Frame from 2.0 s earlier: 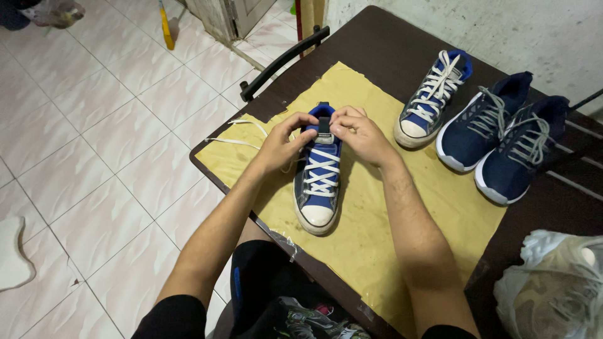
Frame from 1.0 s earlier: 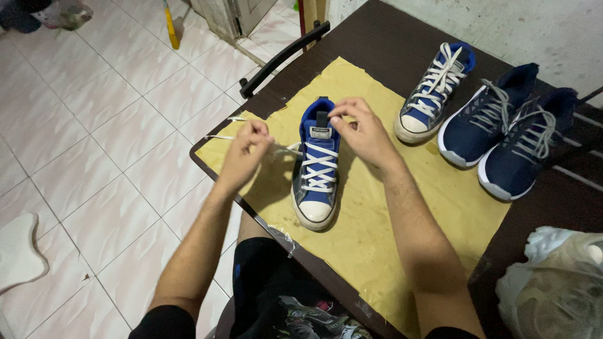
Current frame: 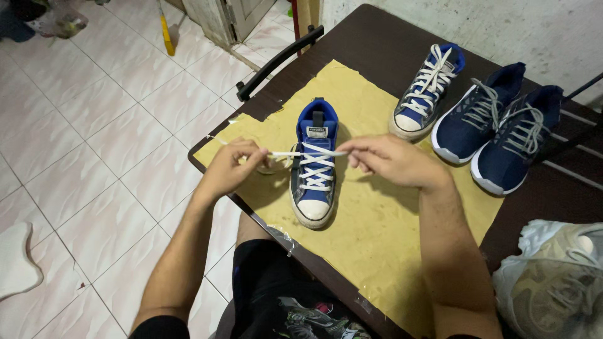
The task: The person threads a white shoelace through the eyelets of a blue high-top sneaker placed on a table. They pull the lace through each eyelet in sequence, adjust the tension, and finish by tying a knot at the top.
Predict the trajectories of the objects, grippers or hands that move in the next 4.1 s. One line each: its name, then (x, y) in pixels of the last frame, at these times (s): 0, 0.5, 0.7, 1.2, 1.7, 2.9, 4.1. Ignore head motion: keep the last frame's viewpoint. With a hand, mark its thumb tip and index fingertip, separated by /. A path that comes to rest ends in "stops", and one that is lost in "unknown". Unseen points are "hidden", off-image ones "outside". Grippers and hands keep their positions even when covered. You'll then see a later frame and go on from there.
left hand: (268, 153)/(269, 164) (319, 180)/(319, 165) (314, 167)/(315, 157) (323, 151)/(322, 143) (327, 150)/(325, 143) (299, 157)/(296, 142) (297, 146)/(297, 151)
right hand: (354, 154)/(338, 155) (319, 169)/(326, 174) (334, 143)/(336, 155) (333, 133)/(332, 144) (334, 135)/(336, 147) (359, 143)/(359, 135) (341, 148)/(341, 152)

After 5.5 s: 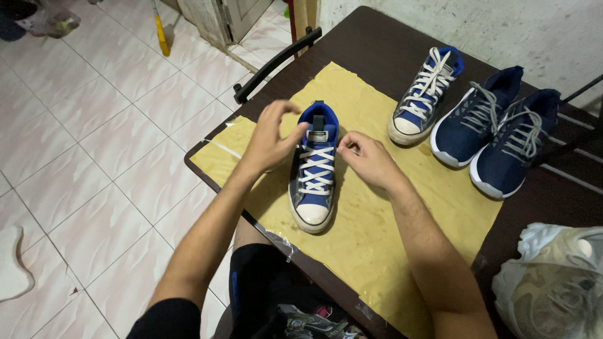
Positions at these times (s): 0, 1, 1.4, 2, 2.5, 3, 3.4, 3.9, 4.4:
blue high-top sneaker with white toe cap: (315, 170) (328, 181) stops
white shoelace: (316, 168) (329, 175) (329, 175) (331, 175) (338, 168) (336, 172) (334, 170) (322, 176) (320, 176)
left hand: (305, 126)/(297, 117) (345, 148)/(339, 133) (348, 147)/(345, 138) (356, 151)/(342, 134) (356, 185)/(361, 173) (345, 216)/(352, 207) (339, 206)/(349, 195) (309, 153)/(302, 144) (305, 154)/(303, 143)
right hand: (340, 149)/(342, 151) (347, 157)/(348, 160) (347, 157)/(348, 160) (366, 171)/(368, 175) (402, 159)/(397, 165) (471, 150)/(452, 140) (387, 147)/(378, 152) (310, 150)/(308, 143) (313, 149)/(315, 146)

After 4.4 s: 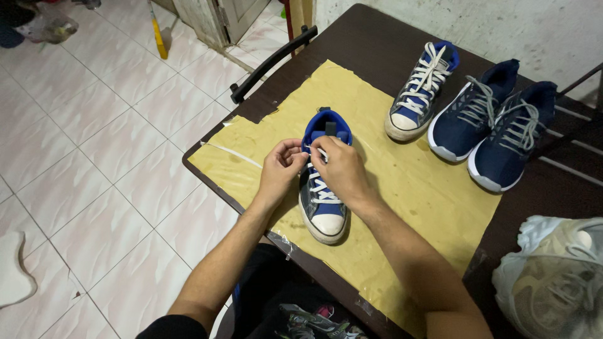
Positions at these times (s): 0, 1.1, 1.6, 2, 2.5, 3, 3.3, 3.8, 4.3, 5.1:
blue high-top sneaker with white toe cap: (324, 179) (324, 178) (324, 178) (324, 178) (326, 179) (320, 175) (316, 175) stops
white shoelace: (319, 176) (319, 167) (318, 168) (327, 173) (326, 173) (319, 169) (316, 169) stops
left hand: (304, 154)/(303, 143) (248, 125)/(254, 127) (188, 108)/(190, 111) (284, 144)/(282, 129) (304, 145)/(303, 146) (289, 133)/(293, 138) (287, 135)/(289, 139) (279, 130)/(282, 139) (280, 131)/(283, 139) (167, 83)/(175, 88)
right hand: (312, 150)/(315, 146) (329, 154)/(326, 145) (346, 152)/(341, 146) (350, 148)/(348, 139) (316, 140)/(323, 133) (319, 128)/(320, 130) (320, 127)/(321, 127) (338, 125)/(341, 133) (311, 138)/(320, 128) (328, 134)/(324, 125)

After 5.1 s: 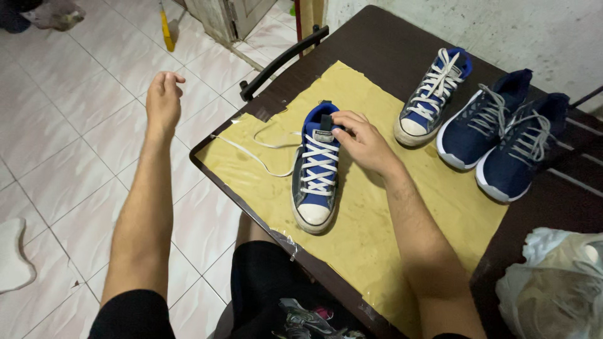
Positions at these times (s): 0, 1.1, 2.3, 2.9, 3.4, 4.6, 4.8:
left hand: (173, 73)/(180, 79) (344, 136)/(351, 126) (285, 143)/(285, 145) (302, 171)/(296, 148) (313, 160)/(313, 151) (334, 146)/(332, 141) (335, 145)/(335, 140)
right hand: (335, 133)/(331, 123) (357, 144)/(339, 133) (339, 148)/(329, 148) (315, 157)/(316, 164) (316, 146)/(315, 160) (346, 130)/(341, 139) (347, 130)/(341, 138)

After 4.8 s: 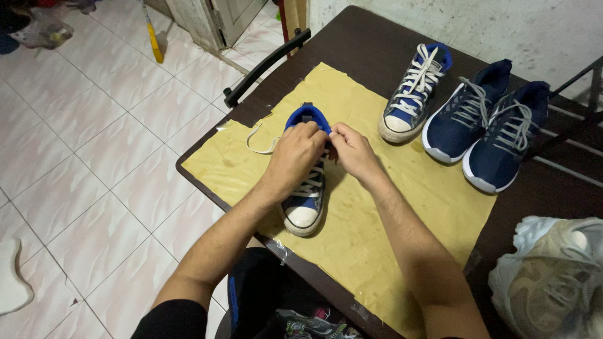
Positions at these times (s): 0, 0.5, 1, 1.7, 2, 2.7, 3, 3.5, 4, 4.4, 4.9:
left hand: (321, 149)/(320, 143) (321, 151)/(326, 138) (312, 139)/(307, 130) (306, 145)/(308, 141) (305, 140)/(303, 135) (320, 147)/(319, 138) (323, 146)/(322, 138) (321, 147)/(319, 141) (278, 137)/(280, 136) (295, 158)/(290, 152) (294, 156)/(289, 146)
right hand: (332, 133)/(327, 141) (333, 135)/(328, 142) (328, 135)/(330, 129) (315, 140)/(319, 136) (335, 127)/(333, 129) (330, 136)/(328, 140) (331, 136)/(329, 141) (339, 137)/(337, 139) (412, 103)/(412, 103) (332, 147)/(332, 145) (334, 148)/(334, 149)

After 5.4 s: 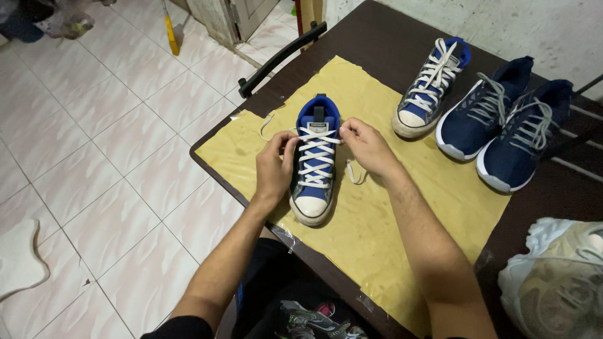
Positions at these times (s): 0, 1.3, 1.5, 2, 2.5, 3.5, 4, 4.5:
blue high-top sneaker with white toe cap: (315, 163) (315, 163) (315, 163) (315, 163) (320, 165) (327, 168) stops
white shoelace: (317, 156) (317, 157) (317, 158) (322, 161) (322, 160) (329, 162) stops
left hand: (294, 142)/(292, 138) (279, 120)/(272, 134) (282, 131)/(284, 139) (286, 129)/(292, 140) (334, 135)/(329, 121) (341, 131)/(342, 124) (302, 136)/(298, 128) (302, 132)/(305, 140)
right hand: (341, 129)/(339, 137) (344, 136)/(341, 141) (344, 133)/(342, 138) (355, 136)/(353, 143) (351, 136)/(347, 138) (352, 141)/(353, 146) (353, 148)/(351, 154) (361, 138)/(357, 145)

